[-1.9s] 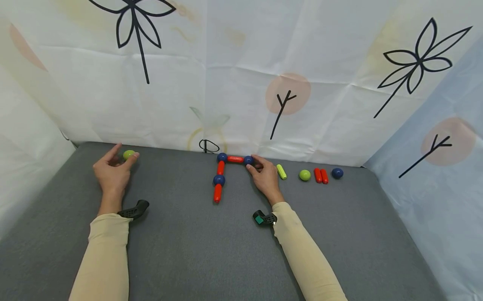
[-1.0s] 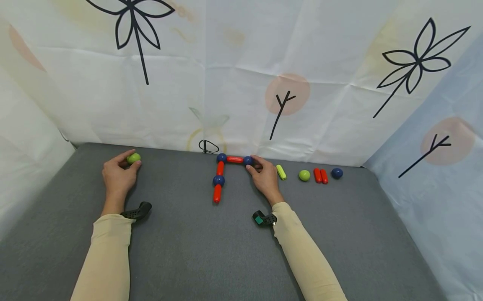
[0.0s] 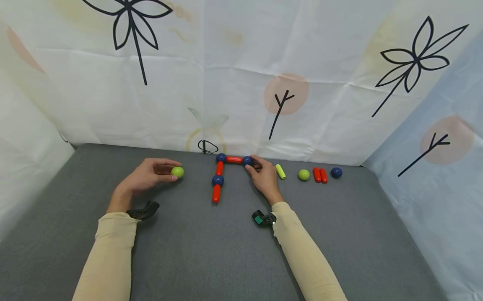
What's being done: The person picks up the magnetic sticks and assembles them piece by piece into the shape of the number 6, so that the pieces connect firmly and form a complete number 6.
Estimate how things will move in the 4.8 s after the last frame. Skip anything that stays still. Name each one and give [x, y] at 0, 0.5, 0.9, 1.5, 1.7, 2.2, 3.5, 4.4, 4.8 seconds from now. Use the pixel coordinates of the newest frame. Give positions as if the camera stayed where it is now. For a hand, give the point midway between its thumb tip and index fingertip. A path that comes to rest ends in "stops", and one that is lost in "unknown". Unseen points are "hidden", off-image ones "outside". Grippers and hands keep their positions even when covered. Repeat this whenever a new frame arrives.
lime green magnetic ball: [177, 172] [198, 197] [209, 206] [214, 207] stops
left hand: [177, 173] [198, 198] [209, 208] [214, 209] [216, 209] [218, 210] [219, 179] stops

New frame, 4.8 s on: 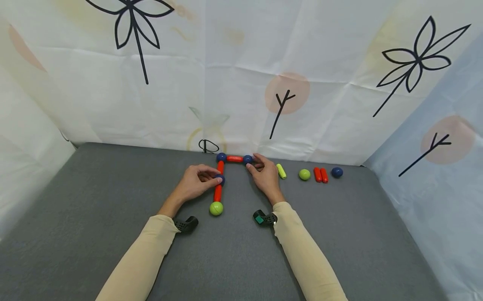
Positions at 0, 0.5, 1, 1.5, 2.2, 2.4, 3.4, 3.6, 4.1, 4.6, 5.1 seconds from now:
lime green magnetic stick: [281, 171] [281, 171] [281, 171] [281, 171] [280, 172] [277, 170] [245, 178] [239, 178] [235, 179] stops
right hand: [249, 159] [249, 160] [258, 161] [275, 165] [276, 169] [272, 169] [239, 178] [233, 178] [228, 179] stops

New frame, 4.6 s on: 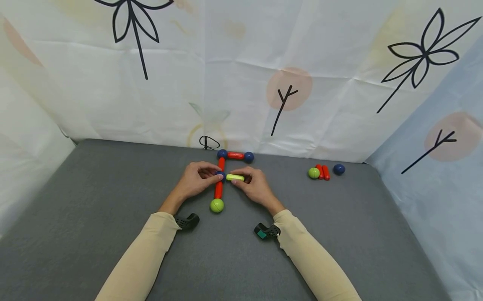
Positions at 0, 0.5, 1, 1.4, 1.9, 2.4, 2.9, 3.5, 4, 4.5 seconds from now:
left hand: [220, 174] [220, 174] [220, 175] [220, 174] [220, 174] [221, 174] [218, 183] [219, 206] stops

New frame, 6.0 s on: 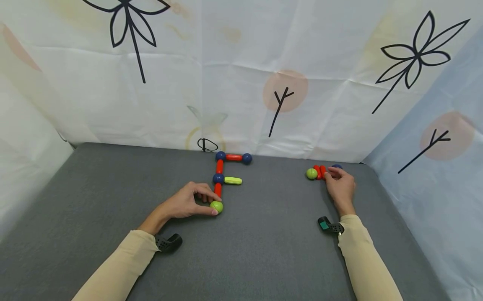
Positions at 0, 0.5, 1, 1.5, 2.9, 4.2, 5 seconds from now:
red magnetic stick: [324, 171] [325, 171] [309, 162] [266, 174] [233, 204] stops
left hand: [217, 209] [217, 209] [217, 209] [217, 208] [217, 209] [217, 209] [216, 199]
right hand: [328, 171] [326, 170] [308, 162] [264, 175] [232, 205] stops

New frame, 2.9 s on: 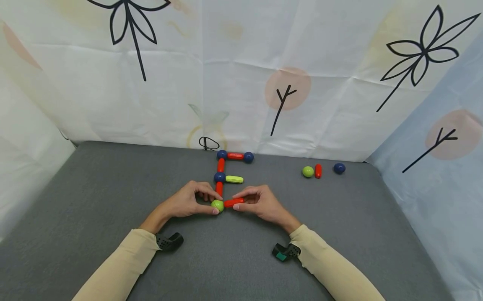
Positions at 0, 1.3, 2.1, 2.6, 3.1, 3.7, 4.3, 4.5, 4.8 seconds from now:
left hand: [219, 208] [219, 208] [217, 198] [220, 176] stops

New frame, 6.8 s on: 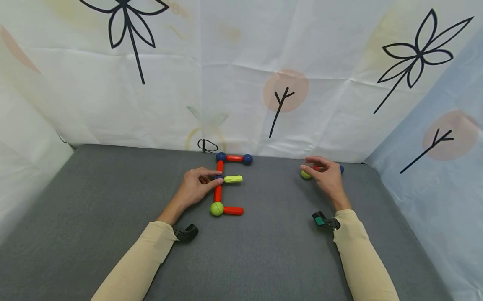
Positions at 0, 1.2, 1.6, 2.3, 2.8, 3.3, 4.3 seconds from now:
lime green magnetic ball: [306, 173] [307, 171] [296, 169] [259, 176] [250, 176] [248, 183] [248, 182]
right hand: [304, 164] [304, 170] [295, 169] [256, 177] [246, 177] stops

